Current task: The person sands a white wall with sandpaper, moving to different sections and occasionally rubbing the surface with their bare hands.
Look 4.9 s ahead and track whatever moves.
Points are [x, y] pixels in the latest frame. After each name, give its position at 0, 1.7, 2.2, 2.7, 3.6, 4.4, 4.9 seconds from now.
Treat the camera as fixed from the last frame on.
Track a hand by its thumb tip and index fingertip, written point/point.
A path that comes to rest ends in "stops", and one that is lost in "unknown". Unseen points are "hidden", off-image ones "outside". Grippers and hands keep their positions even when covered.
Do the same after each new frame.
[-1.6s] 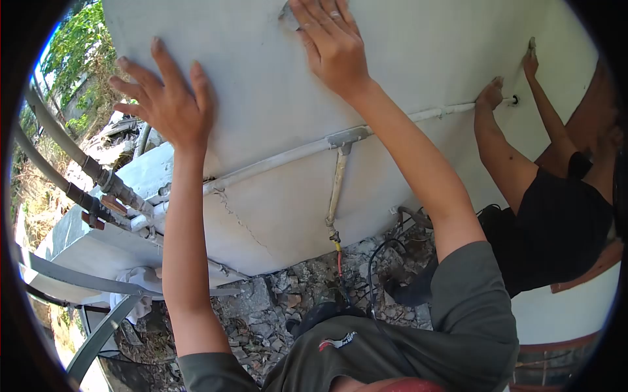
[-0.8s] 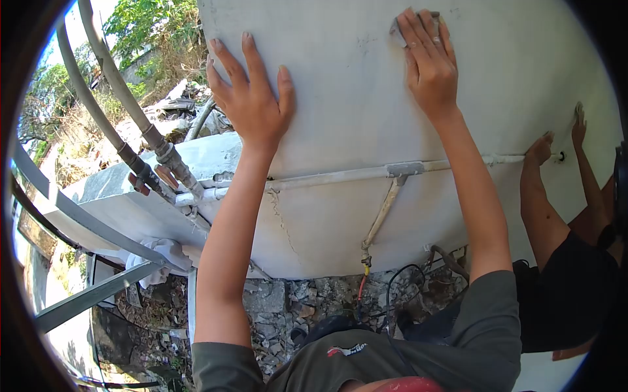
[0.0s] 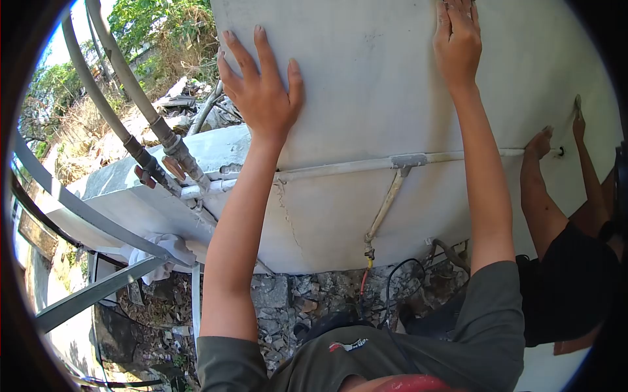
gray piece of sandpaper: [455, 4] hidden hidden hidden [347, 95] hidden hidden

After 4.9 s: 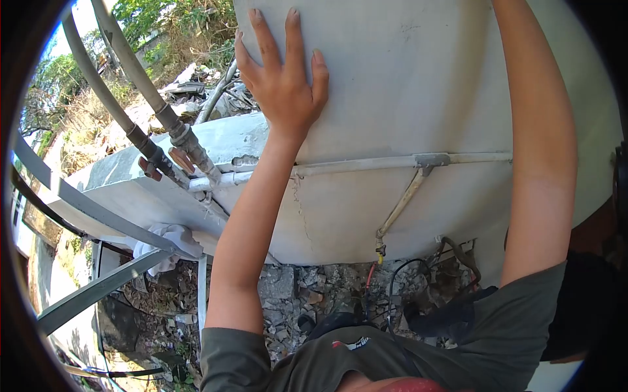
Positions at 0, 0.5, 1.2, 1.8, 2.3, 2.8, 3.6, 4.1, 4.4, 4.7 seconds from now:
gray piece of sandpaper: hidden hidden [432, 27] [417, 90] hidden hidden [386, 96] [403, 23] [398, 42] [393, 61]

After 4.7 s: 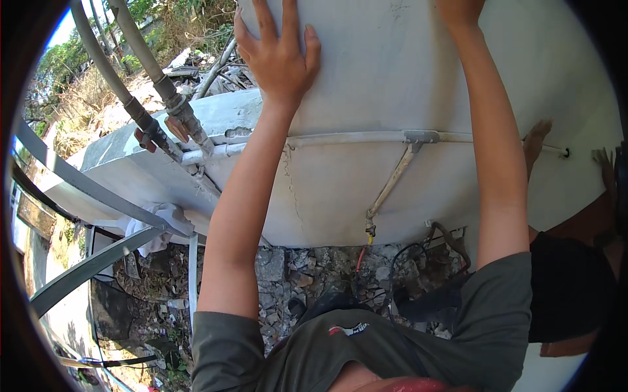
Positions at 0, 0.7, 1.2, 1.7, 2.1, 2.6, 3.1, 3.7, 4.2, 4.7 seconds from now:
gray piece of sandpaper: [382, 37] [371, 74] [372, 67] [372, 60] [372, 54] [380, 46] [388, 38] [471, 25] [520, 83] [401, 74]
right hand: outside [373, 85]/[357, 69] outside outside [374, 66]/[358, 47] outside [384, 52]/[379, 27] [462, 38]/[461, 14] [514, 79]/[522, 73] [381, 86]/[391, 64]

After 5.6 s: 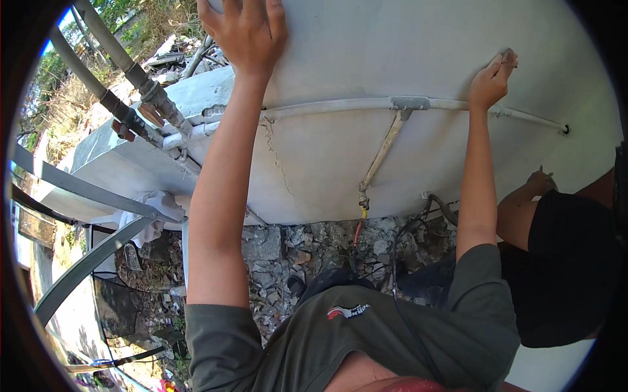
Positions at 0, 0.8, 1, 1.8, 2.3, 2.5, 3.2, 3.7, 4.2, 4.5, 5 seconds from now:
gray piece of sandpaper: [505, 59] [345, 37] [345, 38] [343, 41] outside outside outside outside [390, 13] [396, 28] [404, 50]
right hand: [495, 57]/[500, 48] [357, 47]/[330, 33] outside [352, 50]/[327, 37] outside outside unknown

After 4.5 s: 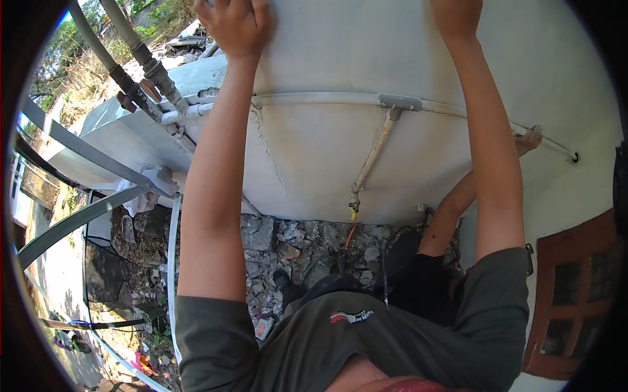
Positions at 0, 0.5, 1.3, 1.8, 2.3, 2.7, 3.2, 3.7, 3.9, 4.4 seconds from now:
gray piece of sandpaper: [382, 21] [391, 44] [275, 104] [309, 91] [285, 103] [377, 69] hidden hidden hidden outside
right hand: outside [377, 58]/[377, 33] [272, 122]/[267, 106] [307, 104]/[311, 101] [290, 121]/[283, 107] [380, 84]/[373, 66] outside outside [391, 3]/outside [377, 13]/outside

